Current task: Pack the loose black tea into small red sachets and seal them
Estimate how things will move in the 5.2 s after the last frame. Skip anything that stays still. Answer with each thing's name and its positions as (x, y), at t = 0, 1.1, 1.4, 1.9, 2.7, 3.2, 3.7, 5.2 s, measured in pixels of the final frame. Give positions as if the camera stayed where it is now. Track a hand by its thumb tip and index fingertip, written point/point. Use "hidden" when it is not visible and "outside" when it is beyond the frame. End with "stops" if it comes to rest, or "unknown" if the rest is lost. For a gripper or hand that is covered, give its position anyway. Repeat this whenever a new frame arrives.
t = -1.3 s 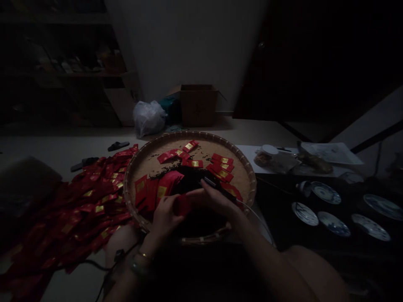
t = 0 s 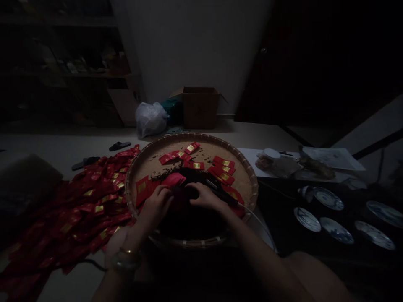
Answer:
red sachet with gold label: (178, 200) (184, 198) (185, 197) (184, 197) (185, 200) (185, 202) (186, 198) (181, 199)
right hand: (190, 202)/(185, 189) (190, 179)/(190, 171) (187, 192)/(184, 182) (186, 194)/(182, 183) (186, 194)/(182, 195) (185, 206)/(183, 202) (190, 188)/(190, 191) (184, 198)/(186, 197)

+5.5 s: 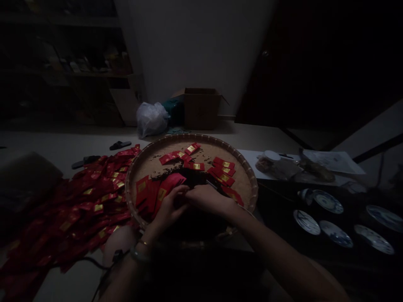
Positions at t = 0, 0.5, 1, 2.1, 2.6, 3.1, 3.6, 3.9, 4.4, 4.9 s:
left hand: (188, 204)/(187, 188) (180, 206)/(179, 203) (179, 211)/(177, 208) (187, 193)/(185, 192) (184, 192)/(178, 178) (182, 199)/(185, 196) (182, 202)/(185, 198) (185, 204)/(185, 205) (183, 204)/(185, 200) (183, 202)/(187, 192)
right hand: (190, 201)/(187, 202) (195, 192)/(190, 193) (184, 209)/(187, 207) (185, 189)/(188, 188) (186, 186)/(185, 182) (188, 194)/(189, 197) (191, 198)/(188, 199) (195, 193)/(188, 197) (194, 198)/(182, 188) (195, 191)/(188, 188)

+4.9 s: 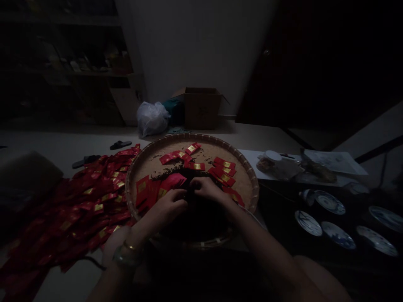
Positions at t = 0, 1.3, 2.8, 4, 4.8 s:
black handheld heat sealer: (223, 194) (223, 194) (223, 194) (223, 194) (213, 182)
left hand: (184, 203)/(188, 193) (183, 205)/(187, 204) (185, 193)/(182, 194) (197, 207)/(193, 200) (198, 207)/(194, 198)
right hand: (196, 192)/(189, 188) (191, 208)/(193, 210) (189, 192)/(188, 181) (186, 189)/(187, 189) (208, 187)/(206, 177)

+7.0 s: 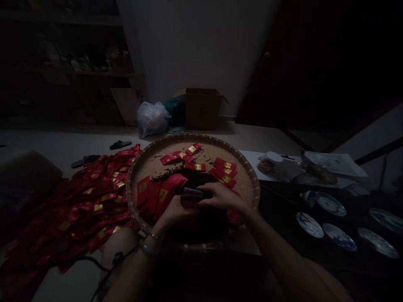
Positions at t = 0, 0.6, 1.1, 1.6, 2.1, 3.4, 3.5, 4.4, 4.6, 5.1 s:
red sachet with gold label: (188, 206) (189, 207) (186, 210) (188, 213) (189, 211) (184, 143) stops
red sachet with gold label: hidden hidden hidden hidden hidden (164, 196) (164, 196) (174, 193) (183, 181) (191, 203)
black handheld heat sealer: (201, 194) (200, 194) (214, 191) (221, 200) stops
left hand: (200, 210)/(199, 198) (199, 208)/(197, 197) (191, 194)/(191, 193) (191, 191)/(191, 198) (179, 185)/(186, 190) (169, 195)/(162, 183) (170, 195)/(162, 183) (170, 191)/(165, 179) (170, 186)/(158, 176) (185, 193)/(187, 188)
right hand: (199, 203)/(194, 192) (197, 200)/(193, 193) (210, 198)/(207, 189) (188, 196)/(188, 196) (195, 187)/(194, 188) (172, 194)/(170, 191) (172, 194)/(169, 191) (180, 184)/(179, 185) (196, 181)/(198, 181) (194, 186)/(188, 176)

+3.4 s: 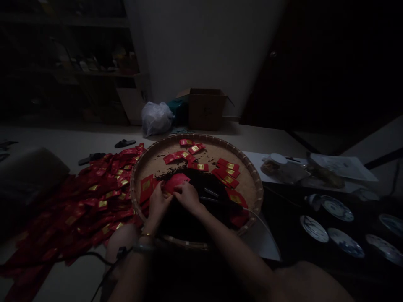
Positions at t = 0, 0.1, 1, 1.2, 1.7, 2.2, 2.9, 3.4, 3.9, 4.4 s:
red sachet with gold label: (167, 194) (167, 194) (177, 191) (185, 180) (193, 202) (192, 201) (197, 197) (196, 197) stops
left hand: (172, 194)/(165, 182) (172, 194)/(165, 182) (173, 190)/(168, 178) (173, 184)/(162, 175) (188, 192)/(189, 187) (190, 193)/(191, 186) (193, 193)/(194, 196) (193, 203)/(193, 186) (190, 203)/(192, 183) (188, 202)/(190, 186)
right hand: (175, 192)/(172, 190) (175, 193)/(172, 190) (182, 183)/(182, 184) (198, 180)/(200, 181) (197, 185)/(190, 175) (193, 187)/(193, 190) (192, 202)/(203, 210) (197, 191)/(195, 200) (197, 185)/(195, 197) (194, 182)/(193, 198)

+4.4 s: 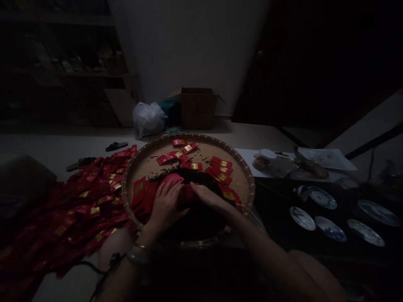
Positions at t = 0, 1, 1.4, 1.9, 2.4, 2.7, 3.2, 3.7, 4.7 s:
red sachet with gold label: (186, 195) (171, 190) (170, 192) (179, 194) (185, 191) (185, 192) stops
left hand: (182, 203)/(183, 186) (179, 192)/(164, 185) (180, 194)/(164, 185) (186, 197)/(174, 181) (188, 197)/(182, 189) (187, 198)/(182, 188) (188, 198)/(181, 189) (186, 198)/(177, 188) (185, 197)/(177, 187)
right hand: (187, 182)/(187, 198) (191, 220)/(182, 194) (193, 208)/(186, 198) (199, 187)/(199, 179) (194, 186)/(186, 180) (188, 188)/(181, 178) (188, 188)/(185, 189) (199, 186)/(185, 178) (190, 187)/(184, 178)

